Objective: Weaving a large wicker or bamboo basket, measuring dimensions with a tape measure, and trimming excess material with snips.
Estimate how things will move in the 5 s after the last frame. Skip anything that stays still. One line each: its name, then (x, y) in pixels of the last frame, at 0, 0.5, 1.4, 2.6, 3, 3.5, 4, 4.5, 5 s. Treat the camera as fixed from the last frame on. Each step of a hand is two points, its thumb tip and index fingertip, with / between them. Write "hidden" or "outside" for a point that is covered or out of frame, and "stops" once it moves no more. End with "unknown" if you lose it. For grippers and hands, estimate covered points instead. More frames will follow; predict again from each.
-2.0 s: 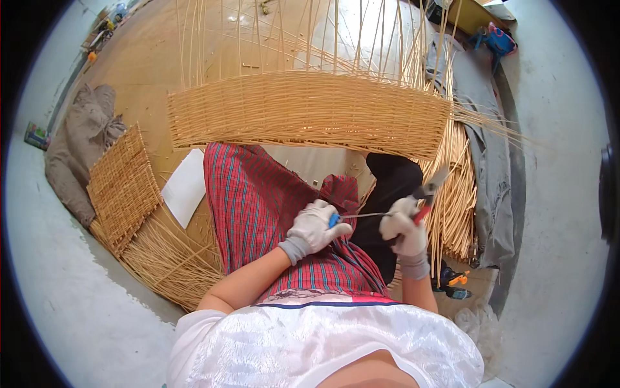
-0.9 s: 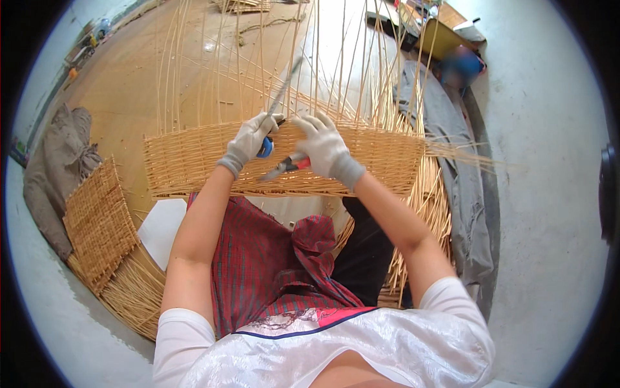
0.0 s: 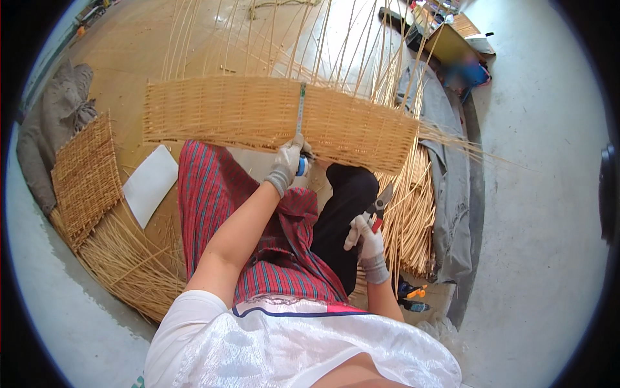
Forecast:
blue tape measure: (301, 166) (299, 187) (308, 183) (319, 190) (329, 204) (332, 191) (329, 189) (318, 189) (279, 175)
red-handled snips: (378, 210) (379, 214) (376, 213) (380, 224) (389, 227) (389, 228) (391, 229) (389, 224) (381, 215)
left hand: (298, 134)/(306, 151) (297, 163)/(301, 159) (309, 159)/(318, 162) (327, 157)/(332, 177) (335, 174)/(341, 180) (337, 155)/(344, 165) (335, 162)/(341, 163) (328, 162)/(331, 169) (276, 144)/(284, 154)
right hand: (361, 216)/(354, 224) (361, 218)/(353, 225) (361, 215)/(356, 221) (362, 225)/(357, 233) (372, 230)/(366, 235) (373, 230)/(366, 234) (372, 230)/(365, 234) (370, 225)/(364, 230) (365, 218)/(359, 224)

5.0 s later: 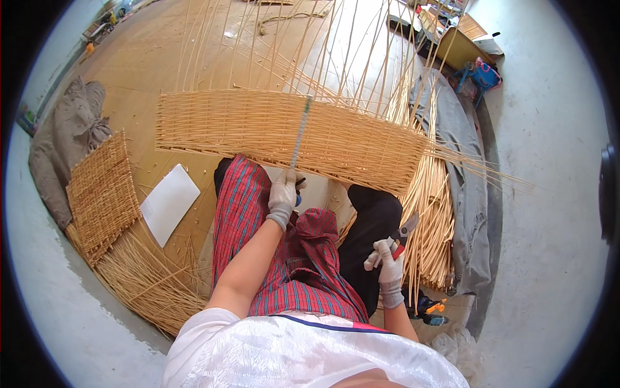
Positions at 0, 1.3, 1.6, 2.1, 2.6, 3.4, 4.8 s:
long woven wicker panel with upright stakes: (291, 131) (291, 131) (291, 131) (291, 131) (288, 146) stops
blue tape measure: (296, 199) (275, 199) (269, 202) (268, 200) hidden hidden hidden
red-handled snips: (399, 239) (393, 232) (392, 230) (393, 222) (303, 80) (295, 85) (325, 91)
left hand: (292, 168)/(301, 178) (270, 171)/(277, 174) (260, 176)/(268, 181) (260, 172)/(265, 174) (245, 103)/(243, 103) (268, 104)/(269, 103) (302, 118)/(301, 113)
right hand: (382, 242)/(377, 248) (376, 235)/(373, 242) (377, 233)/(373, 240) (378, 227)/(377, 232) (322, 82)/(317, 62) (313, 69)/(305, 62) (348, 85)/(340, 74)

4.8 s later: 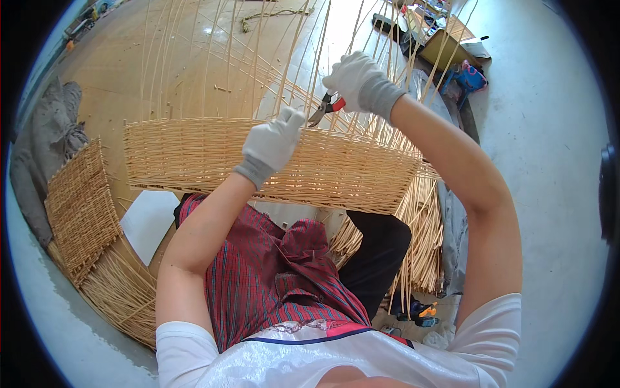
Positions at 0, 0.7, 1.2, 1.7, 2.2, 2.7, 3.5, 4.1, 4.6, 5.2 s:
long woven wicker panel with upright stakes: (274, 161) (277, 162) (284, 163) (295, 161) stops
blue tape measure: hidden hidden hidden (330, 286) (329, 314) (337, 236) (330, 235) (340, 239) (346, 236) (330, 202)
red-handled snips: (325, 107) (337, 113) (359, 120) (352, 247) (441, 260) (414, 265) (414, 273) (415, 272) (415, 273) (419, 244)
left hand: (299, 136)/(298, 130) (303, 128)/(305, 121) (307, 132)/(311, 126) (362, 268)/(352, 225) (354, 299)/(355, 290) (341, 201)/(346, 213) (333, 211)/(337, 211) (345, 212)/(349, 218) (352, 212)/(355, 212) (345, 187)/(345, 191)
right hand: (352, 102)/(344, 88) (362, 106)/(357, 93) (379, 120)/(377, 107) (342, 271)/(345, 276) (413, 266)/(408, 263) (391, 265)/(388, 266) (396, 267)/(392, 267) (395, 267)/(391, 267) (396, 267)/(393, 267) (400, 247)/(405, 244)

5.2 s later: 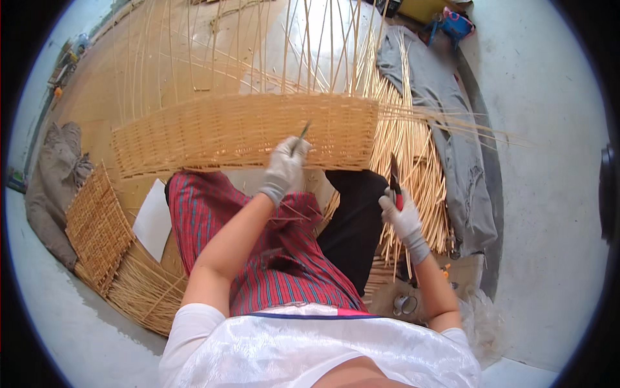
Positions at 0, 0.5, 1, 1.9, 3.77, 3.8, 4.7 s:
blue tape measure: (294, 160) hidden hidden hidden hidden hidden (325, 247)
red-handled snips: (395, 185) (306, 63) (327, 52) (370, 80) (396, 214) stops
left hand: (305, 141)/(307, 146) (272, 93)/(263, 95) (279, 98)/(274, 94) (338, 110)/(340, 94) (329, 117)/(335, 88) (328, 117)/(334, 91) (358, 220)/(350, 191)
right hand: (380, 195)/(389, 191) (331, 70)/(323, 49) (351, 61)/(351, 45) (390, 81)/(386, 67) (345, 120)/(356, 92) (344, 119)/(356, 93) (334, 238)/(331, 225)

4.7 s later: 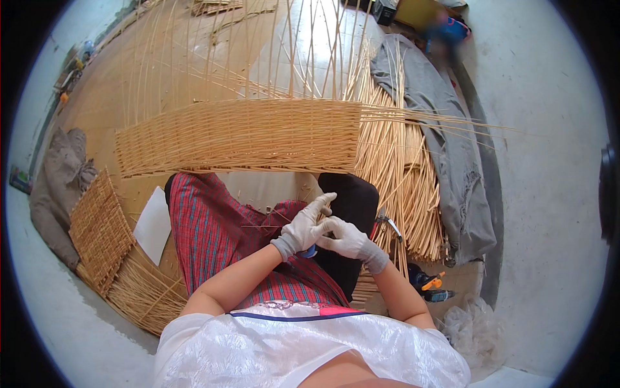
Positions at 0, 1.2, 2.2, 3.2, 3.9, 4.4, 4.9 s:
blue tape measure: (307, 251) (331, 200) (222, 183) (220, 198) (186, 225) stops
left hand: (339, 224)/(334, 196) (329, 174)/(333, 174) (205, 166)/(209, 168) (212, 174)/(221, 177) (176, 205)/(182, 208) (174, 205)/(182, 208) (169, 206)/(174, 206)
right hand: (317, 243)/(316, 230) (356, 209)/(355, 203) (335, 199)/(334, 194) (228, 167)/(223, 161) (137, 131)/(143, 142) (138, 149)/(147, 149) (135, 147)/(144, 146)

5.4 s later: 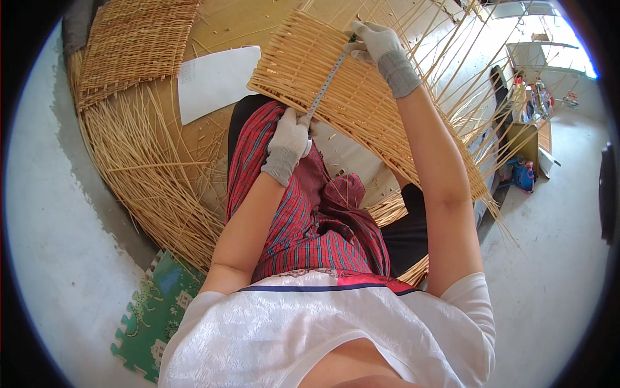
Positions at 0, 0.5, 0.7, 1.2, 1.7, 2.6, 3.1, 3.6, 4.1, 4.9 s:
blue tape measure: (306, 146) (308, 146) (309, 145) (309, 144) (309, 145) (320, 151) (328, 155) (329, 155) (325, 153) (340, 165)
left hand: (306, 115)/(309, 118) (307, 116)/(311, 118) (311, 118)/(312, 114) (310, 116)/(312, 113) (309, 118)/(311, 110) (319, 124)/(319, 124) (330, 130)/(332, 129) (332, 128)/(334, 127) (330, 130)/(334, 129) (349, 141)/(353, 148)
right hand: (354, 24)/(349, 31) (357, 23)/(354, 27) (357, 22)/(356, 26) (355, 26)/(358, 26) (359, 28)/(359, 30) (370, 34)/(372, 30) (383, 44)/(386, 45) (383, 44)/(390, 47) (380, 46)/(385, 44) (401, 61)/(405, 62)

